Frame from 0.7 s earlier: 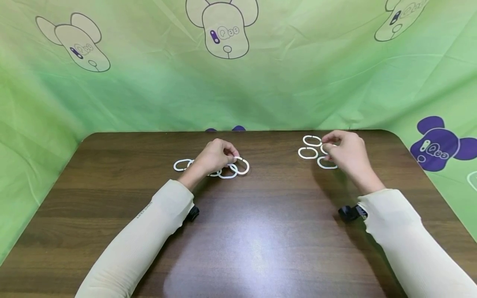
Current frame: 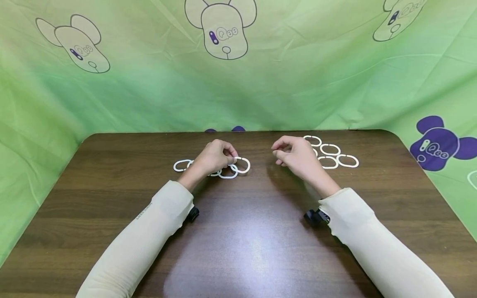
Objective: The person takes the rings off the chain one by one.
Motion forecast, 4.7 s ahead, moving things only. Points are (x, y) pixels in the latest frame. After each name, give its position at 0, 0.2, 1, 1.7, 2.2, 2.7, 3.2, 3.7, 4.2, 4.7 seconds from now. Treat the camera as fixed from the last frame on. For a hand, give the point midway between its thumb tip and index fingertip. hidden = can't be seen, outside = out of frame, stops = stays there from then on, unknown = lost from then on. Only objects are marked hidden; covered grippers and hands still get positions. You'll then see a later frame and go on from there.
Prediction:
left hand: (248, 160) (248, 161) (248, 160) (248, 159) (242, 162) (237, 165) (236, 166) (238, 164) (240, 161) (242, 160)
right hand: (286, 152) (276, 154) (259, 159) stops

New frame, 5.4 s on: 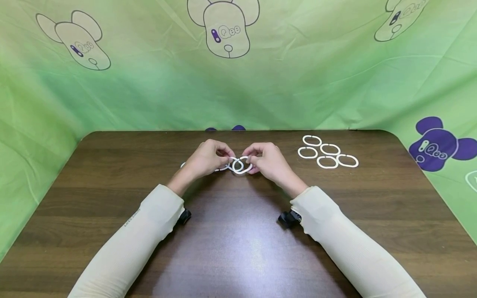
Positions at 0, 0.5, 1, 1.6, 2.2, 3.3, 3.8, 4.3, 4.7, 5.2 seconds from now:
white plastic C-ring: (243, 165) (243, 166) (244, 166) (247, 166) (260, 161) (299, 158) (304, 161) (307, 163) stops
right hand: (258, 159) (257, 158) (257, 157) (260, 156) (277, 153) (316, 150) (322, 154) (325, 158) (328, 159) (330, 159)

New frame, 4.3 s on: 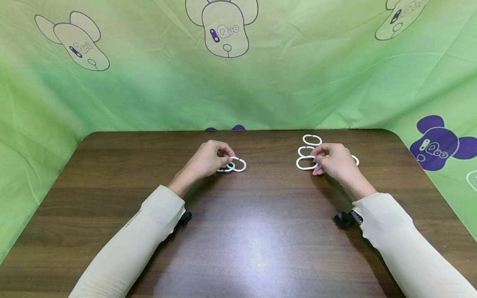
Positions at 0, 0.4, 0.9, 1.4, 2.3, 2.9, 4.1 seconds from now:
right hand: (325, 157) (328, 158) (330, 158) (326, 157) (287, 155) (265, 159) (257, 158)

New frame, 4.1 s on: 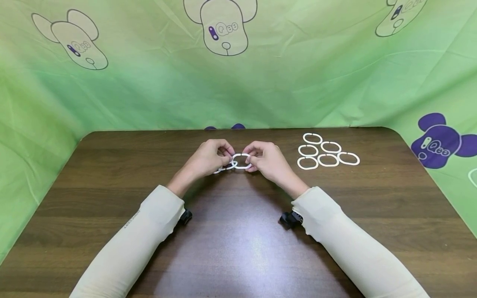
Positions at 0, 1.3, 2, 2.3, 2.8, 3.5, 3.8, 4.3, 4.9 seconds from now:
left hand: (244, 158) (241, 171) (240, 165) (241, 163) (241, 164) (241, 161) stops

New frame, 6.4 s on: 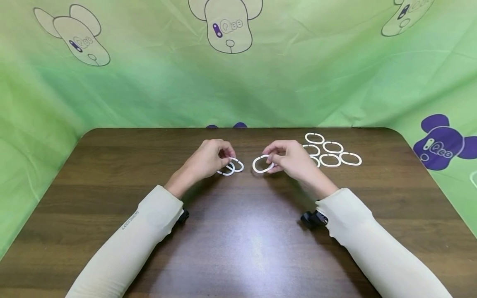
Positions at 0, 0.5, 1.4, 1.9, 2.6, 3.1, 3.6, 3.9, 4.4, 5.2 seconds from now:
white plastic C-ring: (262, 164) (292, 163) (329, 171) stops
right hand: (278, 157) (308, 156) (347, 165) (351, 168) (338, 159) (302, 154) (276, 157) (265, 160) (256, 161) (257, 160)

